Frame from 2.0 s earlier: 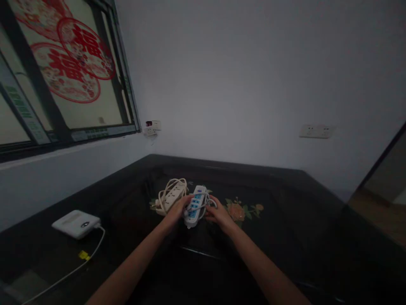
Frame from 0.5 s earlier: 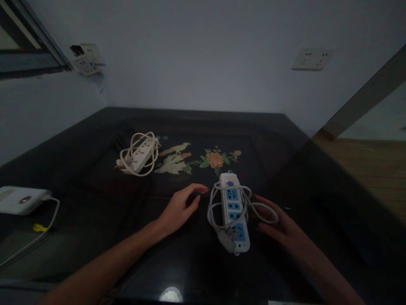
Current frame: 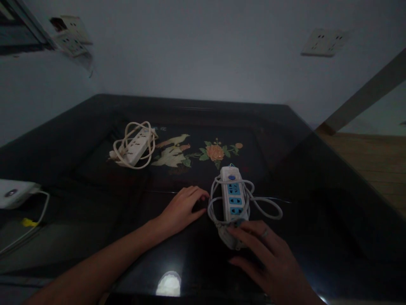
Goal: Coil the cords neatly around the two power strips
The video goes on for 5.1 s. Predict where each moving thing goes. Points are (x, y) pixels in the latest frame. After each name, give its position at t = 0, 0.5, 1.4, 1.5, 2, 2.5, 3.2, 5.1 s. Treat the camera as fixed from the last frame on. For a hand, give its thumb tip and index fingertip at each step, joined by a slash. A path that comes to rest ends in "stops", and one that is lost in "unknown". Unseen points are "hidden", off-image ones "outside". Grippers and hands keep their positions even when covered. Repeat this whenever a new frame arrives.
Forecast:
white power strip with blue sockets and cord: (235, 205) (234, 204) (234, 205) (235, 205) (233, 206) (232, 207) (233, 208) (186, 114)
left hand: (204, 209)/(209, 201) (205, 205)/(206, 207) (215, 199)/(211, 209) (214, 199)/(209, 209) (213, 227)/(212, 207) (201, 219)/(201, 212) (205, 233)/(203, 225) unknown
right hand: (237, 252)/(230, 233) (234, 221)/(224, 213) (226, 208)/(222, 202) (224, 211)/(221, 207) (216, 237)/(220, 218) (220, 216)/(219, 217) (278, 178)/(269, 175) (201, 193)/(191, 159)

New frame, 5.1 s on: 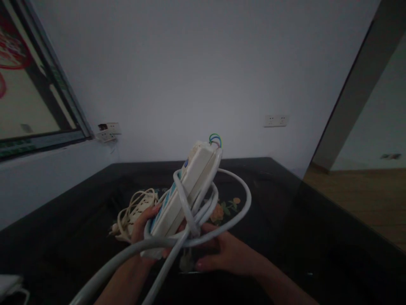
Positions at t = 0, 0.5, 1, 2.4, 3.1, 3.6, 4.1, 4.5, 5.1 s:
white power strip with blue sockets and cord: (184, 193) (185, 193) (202, 206) (207, 207) (211, 227) (206, 213) (199, 206) (198, 207) (197, 209)
right hand: (197, 271)/(188, 230) (198, 250)/(194, 255) (214, 223)/(207, 220) (231, 203)/(226, 196) (220, 220)/(218, 214) unknown

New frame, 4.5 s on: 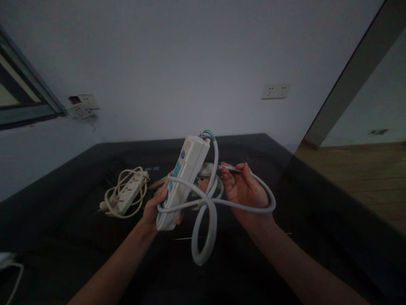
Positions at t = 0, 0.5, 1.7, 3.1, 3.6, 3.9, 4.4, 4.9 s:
white power strip with blue sockets and cord: (182, 180) (181, 183) (184, 184) (176, 170) (201, 188) (196, 212) (187, 229) (185, 225)
left hand: (169, 191)/(179, 182) (160, 198)/(176, 185) (163, 198)/(180, 181) (160, 178)/(164, 159) (190, 191)/(193, 176) (191, 212)/(192, 197) (183, 226)/(182, 207) (176, 251)/(197, 233)
right hand: (242, 163)/(237, 170) (229, 167)/(225, 173) (238, 162)/(236, 164) (237, 175)/(230, 172) (239, 192)/(233, 192) (251, 217)/(245, 219) (239, 224)/(235, 227) (238, 220)/(232, 221)

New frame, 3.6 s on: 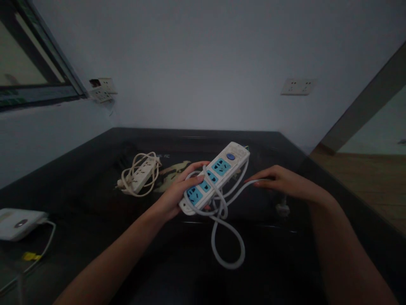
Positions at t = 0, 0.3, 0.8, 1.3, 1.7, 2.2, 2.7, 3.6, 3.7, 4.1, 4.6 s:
white power strip with blue sockets and cord: (214, 177) (207, 199) (196, 214) (195, 210) stops
left hand: (205, 178)/(207, 165) (203, 198)/(203, 185) (193, 210)/(192, 194) (187, 231)/(207, 218) (200, 255)/(202, 252) (196, 263)/(197, 262) (191, 240)/(194, 244) (197, 250)/(206, 240) (192, 229)/(201, 237) (200, 238)/(204, 225) (196, 238)/(203, 225)
right hand: (251, 185)/(244, 185) (261, 211)/(254, 212) (247, 216)/(242, 218) (245, 213)/(239, 213) (276, 221)/(272, 211) (295, 233)/(297, 224) (255, 202)/(252, 190) (209, 231)/(195, 221) (208, 233)/(198, 228) (212, 232)/(204, 229) (210, 234)/(202, 232)

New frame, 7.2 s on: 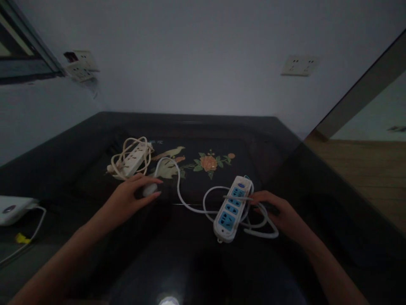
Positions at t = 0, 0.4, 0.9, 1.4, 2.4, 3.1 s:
white power strip with blue sockets and cord: (233, 207) (233, 208) (232, 209) (233, 209) (222, 191) (218, 188)
left hand: (160, 192)/(161, 183) (175, 222)/(172, 211) (190, 230)/(187, 217) (215, 233)/(216, 204) (212, 206)/(219, 185) (205, 201)/(213, 182)
right hand: (256, 209)/(251, 206) (261, 209)/(253, 197) (264, 199)/(261, 197) (259, 194)/(253, 200) (246, 207)/(242, 216) (232, 222)/(222, 220)

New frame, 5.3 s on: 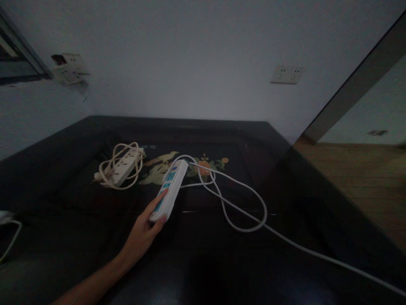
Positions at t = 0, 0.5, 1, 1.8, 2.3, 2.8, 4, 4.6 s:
white power strip with blue sockets and cord: (169, 190) (178, 209) (179, 228) (178, 237) stops
left hand: (167, 212)/(166, 191) (164, 239)/(174, 213) (162, 263)/(180, 235) (245, 246)/(247, 231) (221, 169)/(224, 173) (221, 167)/(223, 166) (199, 156)/(200, 153) (136, 119)/(135, 115)

